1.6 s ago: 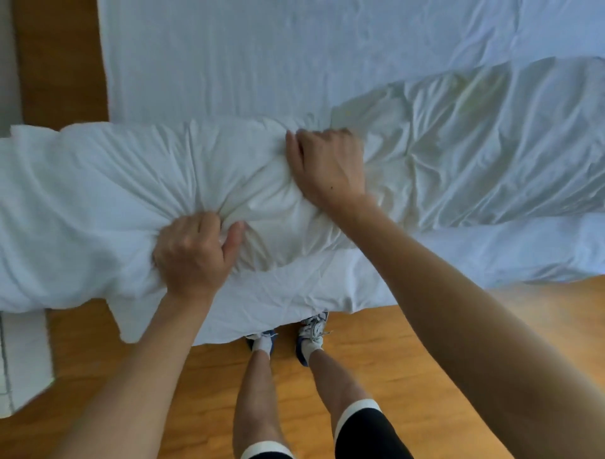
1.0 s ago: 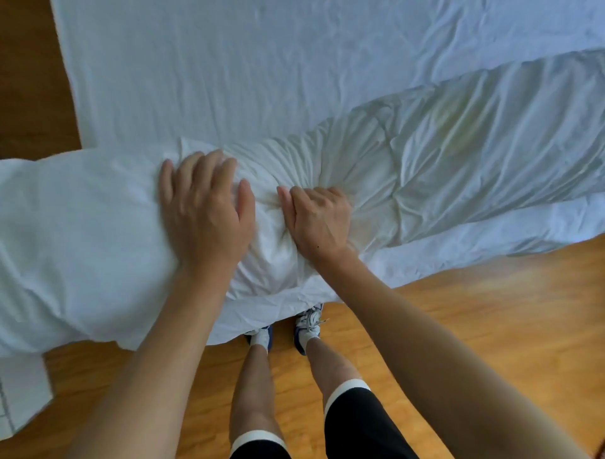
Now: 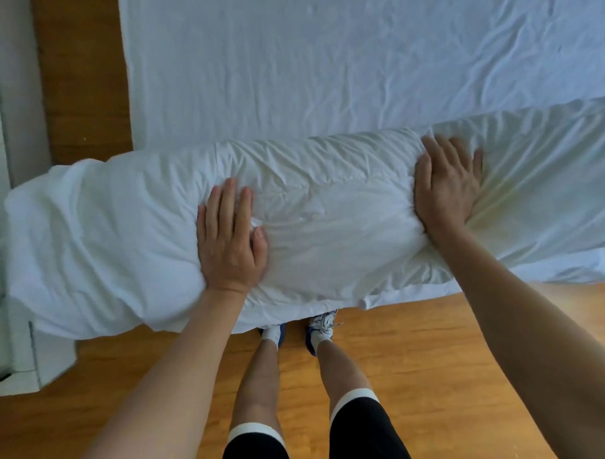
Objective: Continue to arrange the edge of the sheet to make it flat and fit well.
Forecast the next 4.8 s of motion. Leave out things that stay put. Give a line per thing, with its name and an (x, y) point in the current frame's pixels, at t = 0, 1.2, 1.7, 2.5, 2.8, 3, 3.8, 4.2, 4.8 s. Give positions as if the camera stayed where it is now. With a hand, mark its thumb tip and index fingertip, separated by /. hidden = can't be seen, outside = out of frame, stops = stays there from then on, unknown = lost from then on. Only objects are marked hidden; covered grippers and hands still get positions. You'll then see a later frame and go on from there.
rolled white duvet with cover: (312, 222) (288, 226) (272, 227) (270, 237) (285, 259) (284, 257) (245, 274) (248, 297) (278, 251)
left hand: (254, 219)/(239, 183) (238, 257)/(254, 213) (242, 250)/(256, 210) (231, 244)/(251, 209) (167, 301)/(217, 298) (162, 302)/(204, 312) (165, 300)/(203, 309) (169, 305)/(195, 333) (173, 293)/(178, 306)
right hand: (425, 155)/(426, 140) (281, 199)/(312, 172) (264, 212)/(302, 199) (230, 255)/(270, 260) (177, 318)/(206, 323) (182, 321)/(195, 321) (180, 350)/(174, 349) (108, 322)/(122, 318) (202, 334)/(200, 330)

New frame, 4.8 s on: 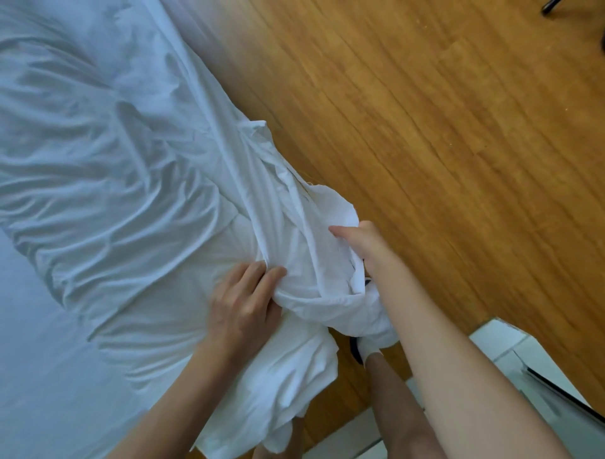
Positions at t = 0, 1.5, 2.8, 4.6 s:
rolled white duvet with cover: (165, 208) (153, 225) (179, 239) (174, 237)
left hand: (266, 279)/(276, 266) (243, 262)/(260, 242) (246, 275)/(246, 286) (227, 292)/(225, 299)
right hand: (329, 226)/(338, 230) (279, 234)/(286, 216) (344, 251)/(342, 261) (346, 269)/(338, 277)

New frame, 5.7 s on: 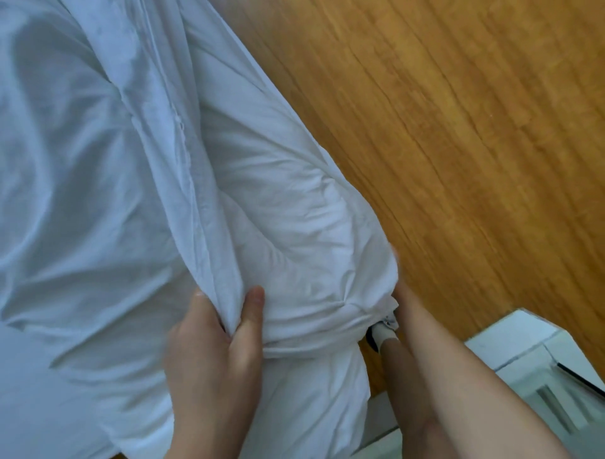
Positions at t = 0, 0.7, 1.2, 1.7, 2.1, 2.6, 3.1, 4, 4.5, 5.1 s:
rolled white duvet with cover: (180, 218) (122, 205) (115, 222) (142, 208) (132, 181) (127, 201) (85, 239) (125, 173) (140, 170) (137, 229)
left hand: (264, 289)/(246, 311) (194, 320)/(196, 325) (116, 358)/(133, 355) (194, 331)/(252, 270) (283, 260)/(265, 235) (282, 318)/(239, 308) (168, 385)/(145, 328) (263, 251)/(244, 233) (229, 240)/(228, 220) (295, 401)/(135, 420)
right hand: (368, 261)/(364, 261) (235, 231)/(229, 253) (197, 243)/(188, 258) (284, 255)/(300, 208) (287, 251)/(304, 206) (289, 248)/(306, 206) (173, 293)/(181, 247) (279, 292)/(271, 281) (261, 346)/(283, 319) (297, 337)/(298, 309)

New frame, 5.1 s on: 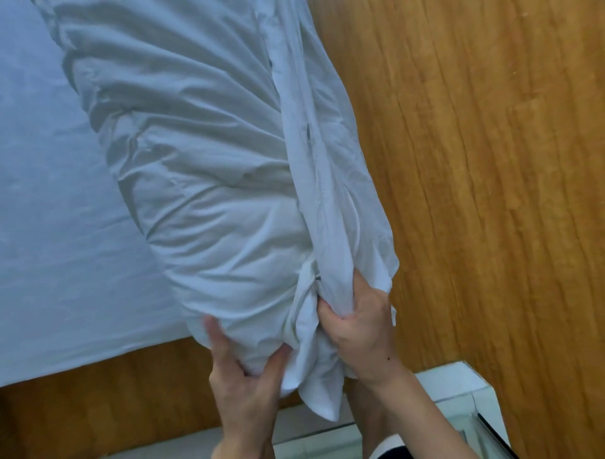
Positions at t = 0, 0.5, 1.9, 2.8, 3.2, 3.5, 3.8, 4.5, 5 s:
rolled white duvet with cover: (236, 180) (241, 142) (226, 120) (199, 147) (189, 147) (192, 143) (188, 137) (184, 144) (180, 141)
left hand: (298, 337)/(199, 305) (334, 288)/(316, 255) (339, 268)/(304, 221) (269, 252)/(195, 250) (254, 242)/(252, 210) (264, 275)/(253, 240) (271, 274)/(231, 248) (202, 246)/(158, 264) (256, 277)/(235, 225)
right hand: (317, 292)/(323, 273) (330, 300)/(342, 316) (281, 324)/(267, 315) (358, 230)/(363, 216) (362, 234)/(365, 218) stops

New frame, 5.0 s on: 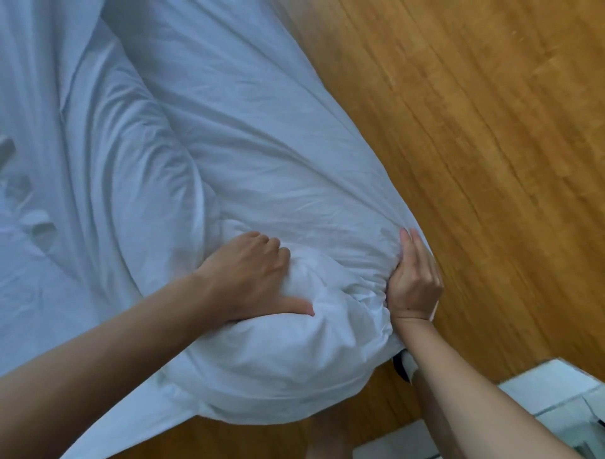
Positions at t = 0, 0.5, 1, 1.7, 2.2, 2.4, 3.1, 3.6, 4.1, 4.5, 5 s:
rolled white duvet with cover: (213, 199) (209, 200) (223, 212) (230, 210) (228, 206) (210, 191) (145, 115) stops
left hand: (315, 318)/(281, 268) (296, 290)/(234, 296) (204, 351)/(186, 377) (253, 296)/(212, 322) (222, 331)/(205, 346) (220, 340)/(211, 328) outside/(354, 429) outside outside outside outside
right hand: (408, 245)/(409, 232) (408, 247)/(409, 232) (407, 246)/(409, 232) (408, 247)/(408, 232) (403, 249)/(406, 233) (411, 256)/(403, 236) outside outside outside outside outside

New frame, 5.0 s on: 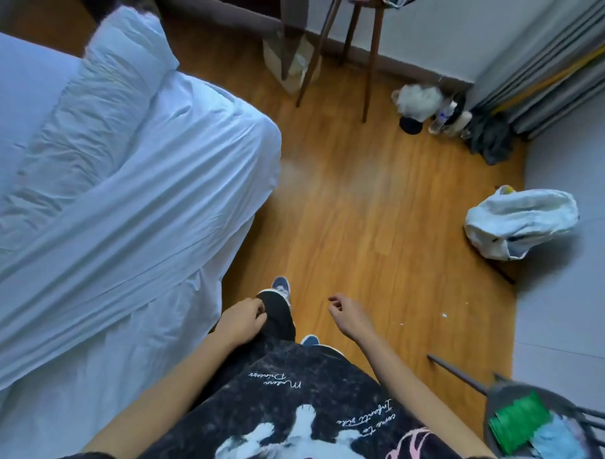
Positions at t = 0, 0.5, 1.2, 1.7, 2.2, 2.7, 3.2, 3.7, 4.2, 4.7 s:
rolled white duvet with cover: (113, 237) (113, 237) (113, 237) (113, 237) (113, 237) (122, 97) (159, 115) (172, 118) (188, 127) (197, 131)
left hand: (264, 311)/(262, 312) (269, 113)/(271, 119) (267, 25)/(269, 33) (206, 25)/(208, 35) (183, 49)/(188, 55) (104, 58)/(98, 65) (167, 111)/(164, 124) (172, 104)/(170, 120) (216, 116)/(212, 133) (226, 127)/(223, 143)
right hand: (330, 305)/(328, 299) (323, 112)/(320, 116) outside outside (120, 24)/(114, 37) (121, 69)/(107, 81) (165, 79)/(166, 89) (150, 108)/(130, 112) (185, 119)/(170, 132) (203, 123)/(199, 135)

